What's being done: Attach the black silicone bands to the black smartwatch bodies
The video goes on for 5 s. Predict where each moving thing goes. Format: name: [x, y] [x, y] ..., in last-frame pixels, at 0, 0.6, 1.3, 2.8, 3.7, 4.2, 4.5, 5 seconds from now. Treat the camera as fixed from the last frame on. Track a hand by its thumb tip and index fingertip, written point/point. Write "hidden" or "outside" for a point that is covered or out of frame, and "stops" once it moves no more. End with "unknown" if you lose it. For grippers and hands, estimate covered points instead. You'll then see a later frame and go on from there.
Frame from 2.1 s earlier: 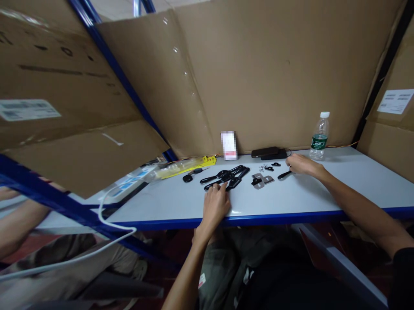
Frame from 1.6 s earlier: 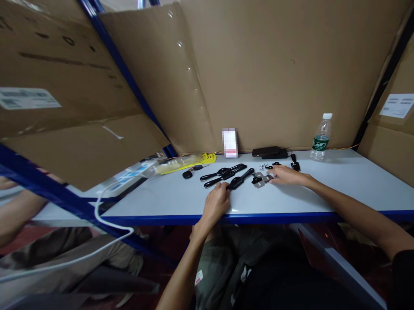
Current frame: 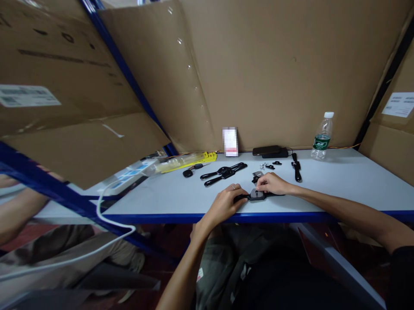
small black cap piece: [277, 163] [277, 163] [277, 163] [276, 164] [257, 195] stops
right hand: [256, 190]/[258, 193] [256, 191]/[257, 194] [275, 179]/[263, 183] [276, 163]/[275, 164] [256, 186]/[256, 190] [275, 166]/[268, 164] [271, 170]/[262, 168] [275, 169]/[267, 169]

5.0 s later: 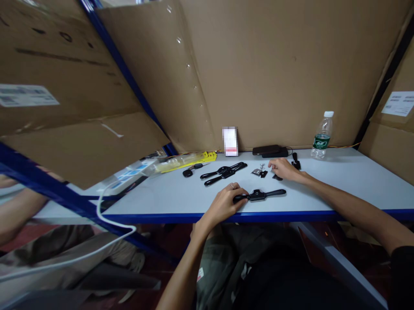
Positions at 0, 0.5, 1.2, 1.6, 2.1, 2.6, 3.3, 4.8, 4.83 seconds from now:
right hand: [275, 169]/[267, 168] [267, 171]/[268, 169] [269, 175]/[267, 175] [273, 177]/[270, 179] [256, 189]/[257, 189] [255, 191]/[255, 191] [256, 187]/[258, 190] stops

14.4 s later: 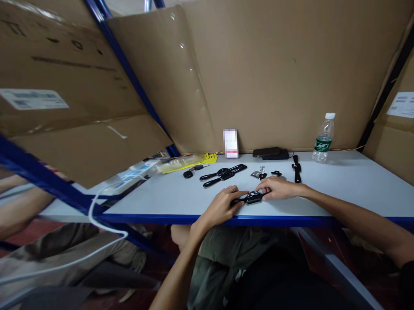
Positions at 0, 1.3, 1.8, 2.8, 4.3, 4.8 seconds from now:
right hand: [264, 200]/[256, 197] [267, 195]/[257, 197] [257, 189]/[247, 194] [250, 194]/[253, 190] [255, 187]/[259, 188] [253, 196]/[257, 193]

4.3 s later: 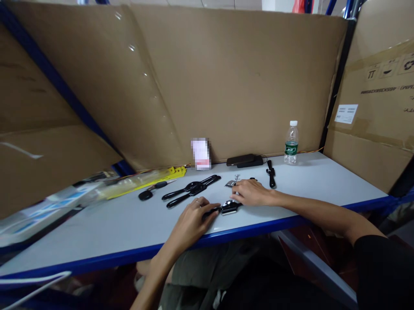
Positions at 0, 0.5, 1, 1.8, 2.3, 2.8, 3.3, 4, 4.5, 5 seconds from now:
black watch-shaped body with two straps: [229, 207] [228, 207] [231, 208] [227, 210] [247, 190] [264, 178] stops
black watch-shaped body with two straps: [197, 189] [197, 189] [197, 189] [197, 189] [197, 189] [199, 191] [202, 205] [228, 206] stops
small silver metal plate: [257, 185] [257, 185] [257, 185] [257, 185] [257, 185] [257, 185] [257, 185] [245, 188] [236, 190] [237, 191]
left hand: [217, 210]/[221, 204] [217, 210]/[221, 204] [220, 214]/[224, 208] [220, 215]/[224, 209] [218, 209]/[220, 202] [189, 206]/[192, 194] [182, 212]/[196, 202] [214, 212]/[221, 205] stops
right hand: [230, 197]/[236, 198] [229, 207]/[233, 203] [237, 189]/[240, 188] [224, 214]/[227, 207] [254, 186]/[247, 190] [254, 180]/[253, 179] [241, 189]/[238, 188] [244, 188]/[239, 191] [243, 189]/[238, 189] [240, 194]/[241, 189]

